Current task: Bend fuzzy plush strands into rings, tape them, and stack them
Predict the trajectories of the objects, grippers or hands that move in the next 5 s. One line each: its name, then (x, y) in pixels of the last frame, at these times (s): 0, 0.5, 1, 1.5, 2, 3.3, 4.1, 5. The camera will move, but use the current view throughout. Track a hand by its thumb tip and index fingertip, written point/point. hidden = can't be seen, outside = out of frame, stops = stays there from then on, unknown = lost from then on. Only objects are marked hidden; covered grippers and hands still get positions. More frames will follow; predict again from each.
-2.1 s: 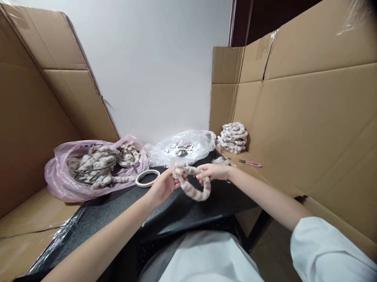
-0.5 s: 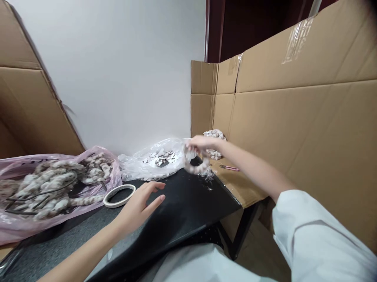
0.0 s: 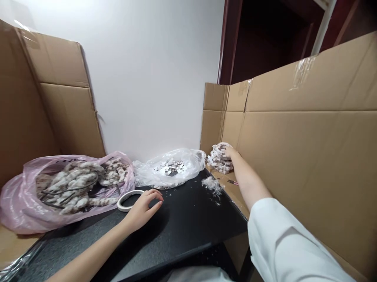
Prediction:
fuzzy plush ring: (217, 158) (222, 151) (223, 148) (232, 146) (220, 148) stops
left hand: (162, 202)/(162, 204) (164, 206)/(164, 209) (165, 208)/(165, 210) (166, 210)/(166, 213) (164, 211)/(166, 214) (97, 179)/(96, 174) (90, 157)/(84, 164) (80, 170)/(87, 163)

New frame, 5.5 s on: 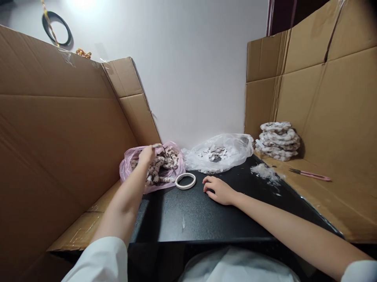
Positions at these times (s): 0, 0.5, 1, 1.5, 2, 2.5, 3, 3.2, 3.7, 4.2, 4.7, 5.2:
fuzzy plush strand: hidden (167, 133) (190, 151) (183, 162) (185, 165) (184, 173) (178, 174) (177, 180) (181, 184) (181, 170) (185, 179) (207, 208)
right hand: (208, 192)/(205, 194) (206, 176)/(203, 173) (208, 189)/(203, 193) (215, 182)/(224, 187) (221, 180)/(229, 184) (225, 183)/(234, 184) (223, 185)/(231, 189) (217, 179)/(218, 184) (211, 176)/(215, 175) (224, 166)/(227, 165) (232, 179)/(233, 177) (207, 216)/(207, 206)

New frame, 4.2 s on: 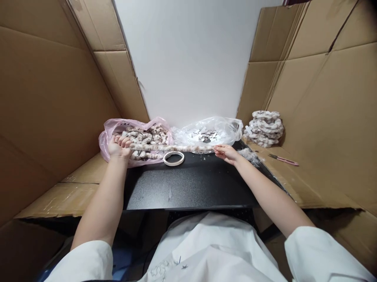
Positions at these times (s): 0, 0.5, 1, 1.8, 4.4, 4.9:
fuzzy plush strand: (170, 148) (173, 157) (192, 183) (202, 165) (182, 148) (183, 170)
left hand: (115, 135)/(115, 143) (113, 126)/(112, 137) (188, 187)/(185, 180) (172, 171)/(166, 176) (134, 137)/(136, 149) (178, 155)/(179, 161)
right hand: (212, 148)/(215, 147) (218, 159)/(220, 158) (192, 190)/(192, 182) (232, 161)/(240, 167) (239, 146)/(244, 155) (179, 142)/(179, 151)

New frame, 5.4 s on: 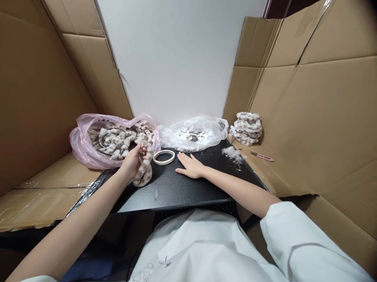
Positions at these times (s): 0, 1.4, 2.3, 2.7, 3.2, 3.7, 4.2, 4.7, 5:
fuzzy plush strand: (144, 168) (149, 177) (147, 176) (193, 154) (189, 161) (188, 155) (192, 149) (188, 169) (190, 173)
left hand: (144, 144)/(146, 153) (161, 159)/(157, 167) (161, 158)/(158, 165) (190, 141)/(189, 148) (189, 144)/(190, 147) (191, 149)/(189, 151) (156, 133)/(159, 139) (175, 138)/(172, 146) (188, 148)/(185, 154)
right hand: (175, 170)/(176, 156) (187, 179)/(184, 162) (210, 176)/(204, 163) (196, 138)/(188, 140) (195, 141)/(192, 140) (203, 136)/(203, 140) (222, 133)/(221, 136) (196, 146)/(196, 143) (189, 149)/(188, 147)

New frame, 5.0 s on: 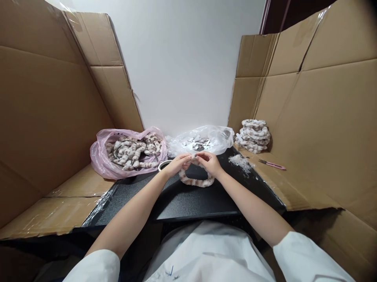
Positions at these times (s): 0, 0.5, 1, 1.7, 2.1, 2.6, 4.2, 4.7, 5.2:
fuzzy plush strand: (197, 183) (197, 183) (198, 183) (199, 184) (206, 180) (179, 173) (196, 183) stops
left hand: (194, 157)/(192, 163) (197, 159)/(196, 166) (197, 159)/(196, 166) (197, 158)/(195, 166) (185, 143)/(183, 152) (143, 145)/(139, 154) (188, 159)/(188, 161) (190, 161)/(190, 164) (192, 161)/(192, 163)
right hand: (195, 158)/(194, 156) (196, 158)/(194, 160) (196, 161)/(193, 159) (198, 158)/(199, 157) (182, 171)/(184, 174) (212, 178)/(213, 178) (193, 151)/(194, 150) unknown

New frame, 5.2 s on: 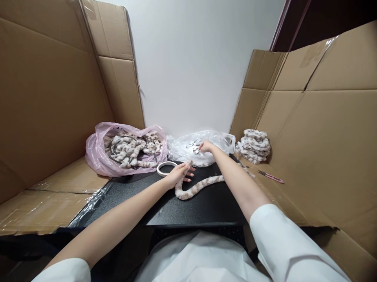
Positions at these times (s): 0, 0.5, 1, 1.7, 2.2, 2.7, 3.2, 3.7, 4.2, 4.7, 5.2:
white tape roll: (167, 168) (167, 168) (167, 168) (167, 168) (167, 168) (167, 168) (167, 168) (167, 168) (168, 168) (176, 158) (197, 169)
left hand: (193, 165)/(192, 167) (194, 166)/(191, 169) (191, 162)/(188, 167) (194, 169)/(188, 164) (194, 167)/(192, 172) (193, 164)/(187, 173) (192, 174)/(191, 176) (191, 173)/(188, 172) (193, 184)/(195, 187) (193, 172)/(195, 173) (195, 173)/(195, 174)

